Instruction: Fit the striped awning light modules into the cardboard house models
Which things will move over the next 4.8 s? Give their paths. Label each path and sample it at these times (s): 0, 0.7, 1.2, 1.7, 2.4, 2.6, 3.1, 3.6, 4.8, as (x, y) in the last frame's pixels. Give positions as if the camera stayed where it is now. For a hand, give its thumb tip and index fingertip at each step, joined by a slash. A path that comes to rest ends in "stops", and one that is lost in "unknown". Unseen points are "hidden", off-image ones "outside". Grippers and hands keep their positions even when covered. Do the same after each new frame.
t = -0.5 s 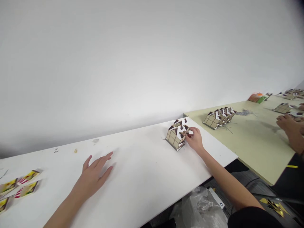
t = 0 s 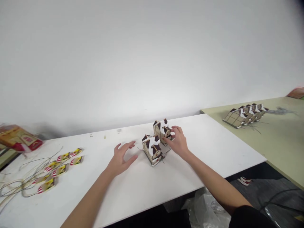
cardboard house model: (152, 150) (154, 151) (153, 151) (135, 151) (123, 154) (122, 157) (121, 163) stops
cardboard house model: (162, 131) (170, 129) stops
striped awning light module with wires: (76, 161) (76, 161) (79, 162) (77, 159) (69, 141) (117, 141) (131, 144) (144, 133) (162, 122)
left hand: (136, 155)/(135, 142) (111, 146)/(112, 141) (72, 168)/(76, 160) (71, 166)/(75, 158) (71, 144)/(55, 143) (107, 146)/(111, 140) (124, 149)/(127, 141) (114, 143)/(115, 139) (103, 142)/(105, 141)
right hand: (164, 137)/(170, 133) (173, 136)/(178, 127) (155, 164)/(150, 140) (134, 165)/(133, 139) (122, 166)/(123, 142) (114, 166)/(119, 137) (131, 148)/(130, 140) (143, 137)/(143, 130) (157, 125)/(163, 119)

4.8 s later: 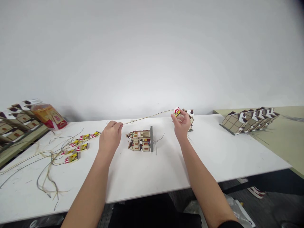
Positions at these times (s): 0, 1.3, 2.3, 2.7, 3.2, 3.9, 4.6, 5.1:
cardboard house model: (141, 141) (146, 141) (140, 145) (139, 146) (137, 147) (137, 148) stops
striped awning light module with wires: (177, 113) (159, 122) (148, 138) (149, 140) (150, 140) (151, 139) stops
left hand: (122, 125)/(123, 125) (144, 133)/(146, 135) (140, 137)/(143, 140) (142, 136)/(141, 140) (142, 139)/(142, 141) (142, 139)/(143, 140) stops
right hand: (173, 115)/(179, 110) (157, 127)/(158, 123) (147, 146)/(147, 140) (149, 148)/(146, 143) (150, 147)/(146, 141) (152, 146)/(149, 142) (156, 144)/(149, 140) (155, 146)/(149, 142)

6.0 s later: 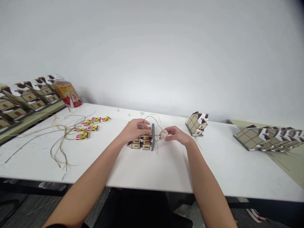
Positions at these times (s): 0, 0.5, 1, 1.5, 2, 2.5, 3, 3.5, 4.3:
striped awning light module with wires: (163, 134) (175, 134) (172, 127) (176, 120) (175, 116) (164, 121) (168, 119) (162, 121) (161, 122)
left hand: (151, 131)/(150, 126) (151, 128)/(152, 125) (149, 131)/(152, 124) (148, 119)/(151, 126) (150, 124)/(150, 130) (154, 131)/(155, 123) (146, 120)/(150, 115) (148, 127)/(152, 128) (148, 130)/(148, 133)
right hand: (165, 140)/(161, 138) (172, 140)/(171, 136) (169, 133)/(168, 127) (174, 125)/(176, 116) (174, 121)/(178, 114) (163, 126)/(167, 120) (167, 123)/(170, 118) (162, 125)/(166, 121) (161, 126)/(165, 121)

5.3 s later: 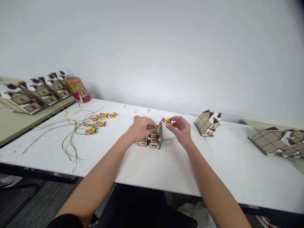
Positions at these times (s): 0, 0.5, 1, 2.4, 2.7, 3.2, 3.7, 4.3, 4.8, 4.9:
striped awning light module with wires: (166, 121) (166, 121) (164, 122) (154, 129) stops
left hand: (155, 128)/(156, 130) (155, 128)/(157, 130) (156, 129)/(158, 130) (152, 129)/(152, 126) (152, 133)/(152, 126) (153, 130)/(152, 128) (152, 130)/(151, 129) (152, 130)/(150, 129) (144, 140)/(147, 121) (142, 145)/(144, 119)
right hand: (167, 126)/(171, 120) (167, 125)/(171, 121) (165, 127)/(168, 120) (160, 132)/(155, 127) (159, 133)/(154, 128) (159, 135)/(156, 131) (155, 139)/(157, 133) (152, 141)/(159, 135) (156, 144)/(158, 131) (157, 145)/(158, 127)

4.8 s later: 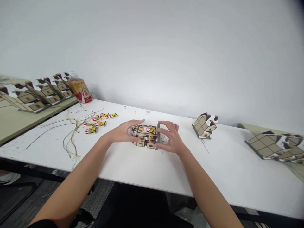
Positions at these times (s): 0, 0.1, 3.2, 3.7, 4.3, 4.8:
cardboard house model: (145, 136) (145, 136) outside stops
cardboard house model: (205, 126) (205, 126) (205, 123) (199, 120) (175, 121) (157, 132)
striped awning light module with wires: (89, 124) (89, 124) (90, 123) (70, 119) outside (146, 56)
left hand: (142, 140)/(145, 122) (139, 144)/(143, 120) (89, 126)/(95, 124) (81, 117)/(81, 115) (10, 60)/outside (141, 75)/(140, 68)
right hand: (153, 145)/(155, 131) (154, 145)/(156, 128) (197, 124)/(212, 122) (192, 123)/(203, 118) (172, 126)/(179, 114) (153, 135)/(148, 127)

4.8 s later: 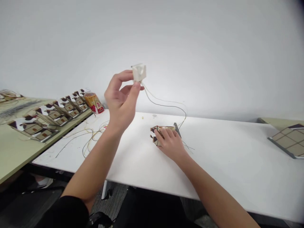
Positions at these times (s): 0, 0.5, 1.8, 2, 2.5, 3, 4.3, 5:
striped awning light module with wires: (139, 72) (158, 76) (172, 87) (171, 88) (165, 99) (161, 119) (159, 125) (161, 124)
left hand: (140, 86)/(139, 80) (157, 88)/(159, 81) (165, 96)/(166, 97) (164, 96)/(165, 97) (163, 104)/(162, 104) (159, 121)/(158, 122) (155, 126)/(154, 128) (158, 125)/(157, 125)
right hand: (161, 138)/(155, 131) (156, 142)/(152, 137) (185, 122)/(183, 126) (185, 122)/(183, 126) (180, 126)/(180, 127) (174, 139)/(172, 137) (173, 143)/(170, 140) (184, 136)/(185, 139)

